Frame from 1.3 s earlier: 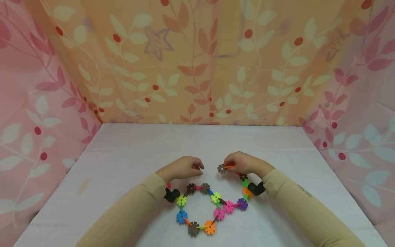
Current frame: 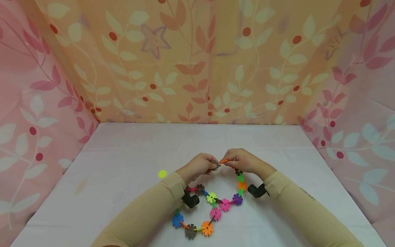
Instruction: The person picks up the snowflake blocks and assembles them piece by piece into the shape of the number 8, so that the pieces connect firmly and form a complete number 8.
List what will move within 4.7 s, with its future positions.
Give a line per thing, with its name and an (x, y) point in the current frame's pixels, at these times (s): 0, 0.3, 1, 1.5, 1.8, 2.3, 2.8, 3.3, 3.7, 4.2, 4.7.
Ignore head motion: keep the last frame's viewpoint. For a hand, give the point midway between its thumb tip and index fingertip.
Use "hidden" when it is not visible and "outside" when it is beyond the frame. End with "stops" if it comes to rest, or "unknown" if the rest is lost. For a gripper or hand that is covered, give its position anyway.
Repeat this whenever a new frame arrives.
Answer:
yellow snowflake block: (162, 174) (162, 174) (162, 174) (162, 174) (162, 174) (162, 174) (164, 174) (198, 159) (207, 161) (208, 160) (211, 162)
left hand: (218, 166) (215, 161) (215, 163) (215, 161) (213, 159) (179, 161) (162, 175) (196, 164) (204, 163) (204, 164) (208, 164)
right hand: (222, 166) (222, 163) (223, 164) (220, 163) (221, 162) (216, 164) (214, 166) (214, 165) (214, 163) (214, 163) (214, 166)

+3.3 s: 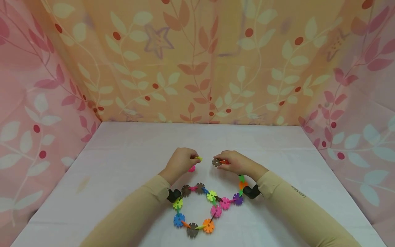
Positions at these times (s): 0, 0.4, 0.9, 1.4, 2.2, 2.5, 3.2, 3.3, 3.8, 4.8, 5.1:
yellow snowflake block: (199, 158) (209, 160) (210, 160) (213, 161) (212, 160) (212, 158) (213, 158) (213, 158) (215, 163) stops
pink snowflake block: (192, 169) hidden hidden hidden (192, 168) (192, 167) (206, 159) (206, 158) (209, 164) stops
left hand: (198, 163) (206, 163) (206, 164) (209, 163) (191, 167) (191, 168) (206, 158) (207, 158) (209, 163) (192, 163) (169, 175)

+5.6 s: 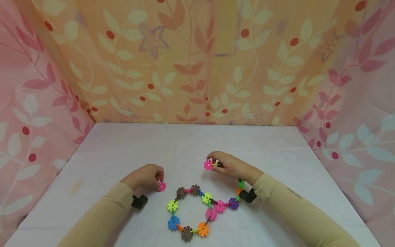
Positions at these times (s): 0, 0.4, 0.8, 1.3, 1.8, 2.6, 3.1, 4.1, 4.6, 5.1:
pink snowflake block: (162, 186) (167, 178) (200, 165) (201, 163) (200, 165) (204, 161) (204, 161) (205, 162) (206, 162) (207, 171)
left hand: (158, 187) (166, 181) (197, 169) (199, 167) (199, 169) (203, 163) (203, 164) (203, 165) (205, 166) (203, 174)

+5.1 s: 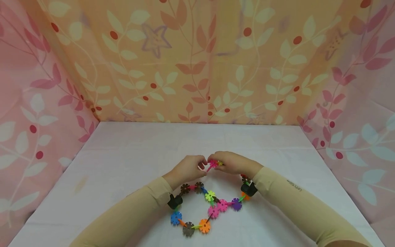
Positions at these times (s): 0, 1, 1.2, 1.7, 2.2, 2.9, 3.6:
multicolored snowflake block assembly: (215, 199) (202, 197) (202, 195) (206, 199) (204, 193) (202, 185) hidden
brown snowflake block: (223, 169) (225, 183) (226, 185) (229, 190) (228, 194) (223, 196) hidden
yellow snowflake block: (220, 164) (220, 180) (220, 183) (222, 188) (223, 190) (220, 190) hidden
pink snowflake block: (214, 164) (212, 179) (212, 180) (215, 185) (216, 185) (215, 185) hidden
pink snowflake block: (209, 169) (206, 182) (207, 182) (209, 186) (210, 184) (209, 181) hidden
left hand: (205, 173) (196, 175) (197, 171) (201, 199) (203, 195) (202, 186) unknown
right hand: (210, 167) (211, 181) (211, 184) (213, 187) (213, 185) (210, 184) unknown

